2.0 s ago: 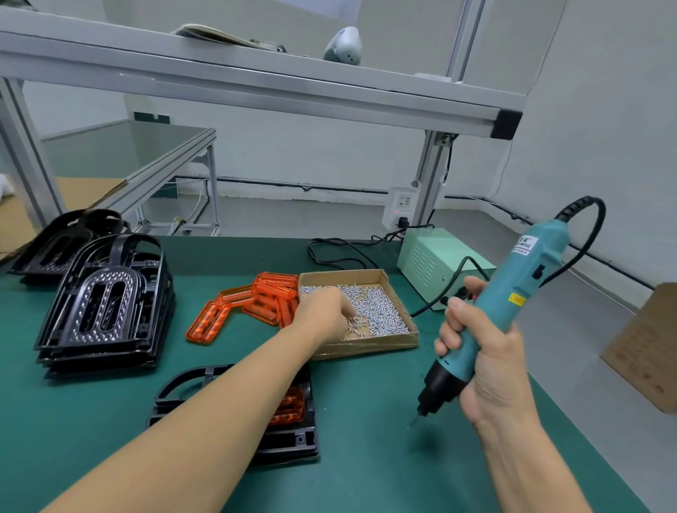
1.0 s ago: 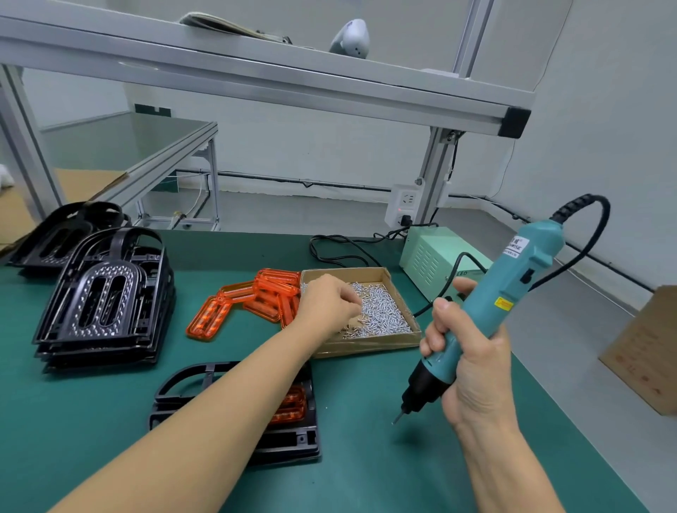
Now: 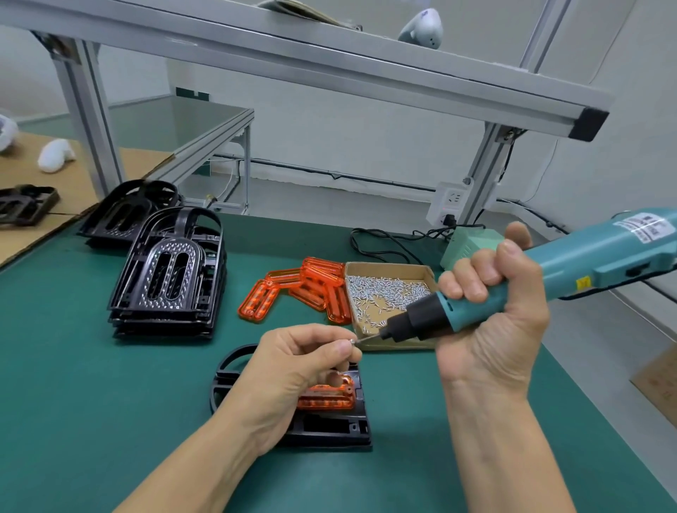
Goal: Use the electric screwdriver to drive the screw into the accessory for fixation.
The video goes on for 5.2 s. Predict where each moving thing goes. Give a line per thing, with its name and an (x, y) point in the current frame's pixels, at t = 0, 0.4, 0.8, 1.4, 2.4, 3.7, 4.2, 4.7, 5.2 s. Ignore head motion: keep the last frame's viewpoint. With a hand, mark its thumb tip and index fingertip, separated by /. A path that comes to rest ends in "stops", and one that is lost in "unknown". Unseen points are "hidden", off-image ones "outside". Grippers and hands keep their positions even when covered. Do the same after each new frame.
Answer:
teal electric screwdriver: (540, 277) (537, 277) (531, 287) (468, 281) (397, 269) (462, 248) (520, 290) (550, 299) (548, 300)
small silver screw: (353, 342) (356, 345) (355, 347) (353, 387) (340, 392) hidden hidden hidden hidden
left hand: (353, 352)/(360, 344) (354, 356)/(363, 345) (355, 355)/(361, 346) (345, 434)/(349, 386) (342, 440)/(349, 385) (345, 441)/(345, 362) (343, 439)/(345, 389) (387, 303)/(392, 306) (382, 315)/(384, 318)
right hand: (491, 243)/(508, 229) (486, 246)/(501, 229) (475, 259)/(493, 238) (409, 282)/(423, 257) (345, 291)/(348, 264) (395, 263)/(411, 234) (458, 280)/(480, 267) (489, 279)/(515, 273) (489, 280)/(514, 274)

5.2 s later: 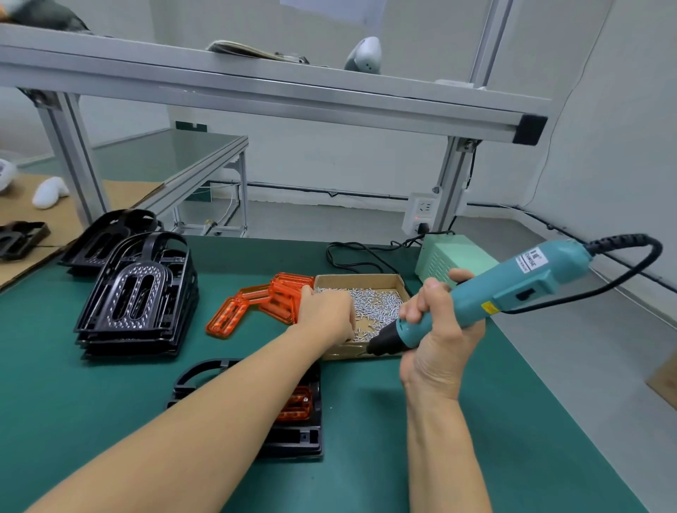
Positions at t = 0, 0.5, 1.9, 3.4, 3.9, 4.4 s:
teal electric screwdriver: (478, 298) (471, 297) (416, 288) (406, 292) (413, 281) (338, 279)
small silver screw: hidden hidden (270, 350) (266, 351) (261, 344) (236, 398)
left hand: (349, 325)/(351, 328) (357, 306)/(352, 312) (266, 360)/(280, 349) (263, 360)/(272, 349) (247, 330)/(263, 313) (233, 361)/(250, 350)
right hand: (425, 283)/(447, 276) (418, 282)/(439, 275) (378, 260)/(394, 250) (359, 269)/(377, 257) (369, 259)/(385, 247) (286, 290)/(301, 270)

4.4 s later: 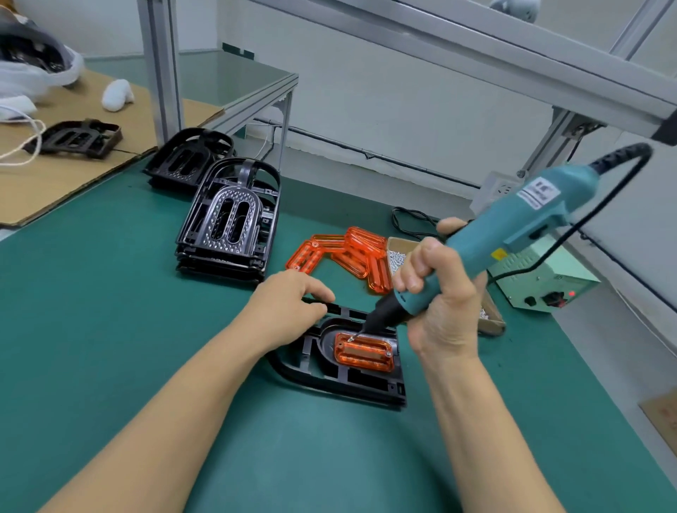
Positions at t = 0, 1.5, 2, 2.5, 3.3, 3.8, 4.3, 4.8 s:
teal electric screwdriver: (481, 246) (394, 222) (393, 225) (451, 221) (588, 368) (567, 399) (558, 392) (560, 395)
right hand: (417, 246)/(438, 229) (346, 237)/(357, 216) (342, 249)/(363, 230) (386, 228)/(412, 203) (555, 332)/(573, 350) (528, 360)/(561, 387) (517, 345)/(552, 369) (519, 345)/(559, 343)

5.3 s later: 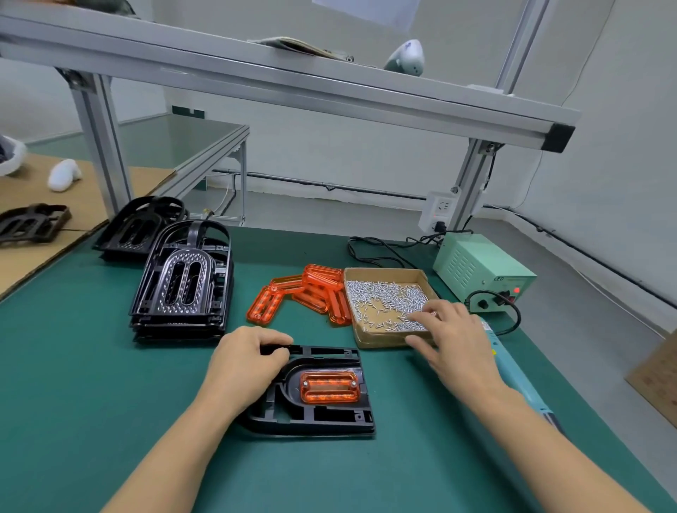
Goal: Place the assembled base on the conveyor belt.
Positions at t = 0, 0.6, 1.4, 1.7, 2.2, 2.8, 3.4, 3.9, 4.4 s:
black plastic base with orange insert: (308, 390) (311, 389) (299, 370) (212, 342) outside outside outside outside outside
left hand: (282, 347)/(295, 336) (281, 342)/(291, 330) (239, 416)/(219, 337) (64, 381)/outside outside outside outside outside outside
right hand: (410, 339)/(411, 321) (357, 340)/(349, 326) (278, 342)/(263, 322) (166, 319)/(159, 294) outside outside outside outside (19, 329)/outside

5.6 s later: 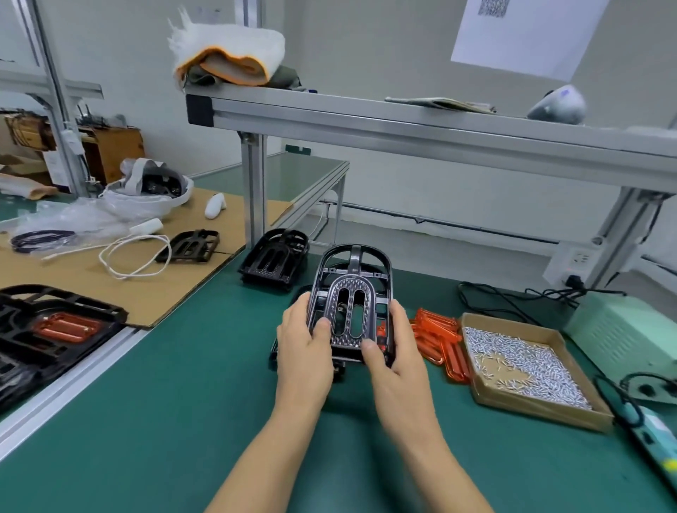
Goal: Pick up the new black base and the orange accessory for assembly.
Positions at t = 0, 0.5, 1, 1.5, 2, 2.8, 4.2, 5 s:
black plastic base: (351, 305) (319, 300) (313, 291) (315, 285) (418, 321) (421, 430) (416, 454) (416, 454)
orange plastic accessory: (384, 343) (384, 343) (384, 343) (384, 343) (384, 343) (384, 343) (426, 336) (434, 394)
left hand: (319, 316)/(309, 284) (294, 313)/(281, 286) (289, 303)/(284, 279) (291, 292)/(282, 266) (391, 350)/(390, 319) (394, 394)/(403, 377) (383, 359)/(392, 350) (426, 386)/(452, 381)
right hand: (367, 339)/(389, 295) (340, 334)/(352, 291) (321, 322)/(335, 284) (324, 315)/(340, 278) (425, 345)/(431, 316) (430, 508)/(415, 450) (432, 343)/(441, 358) (460, 393)/(462, 409)

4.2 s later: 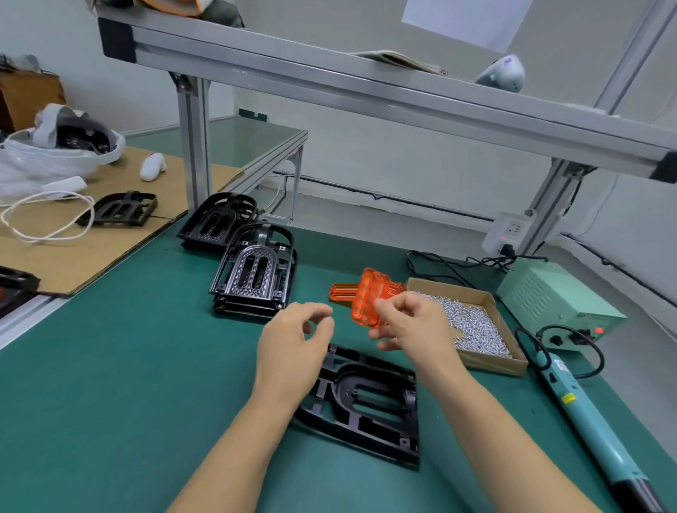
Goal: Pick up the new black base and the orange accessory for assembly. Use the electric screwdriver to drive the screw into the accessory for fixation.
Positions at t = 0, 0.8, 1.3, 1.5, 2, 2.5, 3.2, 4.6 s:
teal electric screwdriver: (592, 428) (592, 428) (592, 428) (592, 428) (592, 428) (592, 428) (604, 441) (652, 346)
orange plastic accessory: (370, 297) (378, 351) (382, 375) (384, 393) (374, 399) (373, 398) (368, 390) (368, 390)
left hand: (326, 318)/(335, 310) (366, 341)/(390, 335) (372, 343)/(388, 342) (344, 331)/(358, 327) (359, 359)/(359, 345) (362, 365)/(355, 343) (353, 351)/(348, 350) (445, 315)/(449, 323)
right hand: (374, 302)/(381, 315) (396, 345)/(398, 360) (408, 365)/(408, 371) (411, 384)/(413, 393) (401, 387)/(401, 395) (398, 382)/(399, 387) (555, 407)/(587, 396) (574, 309)/(597, 307)

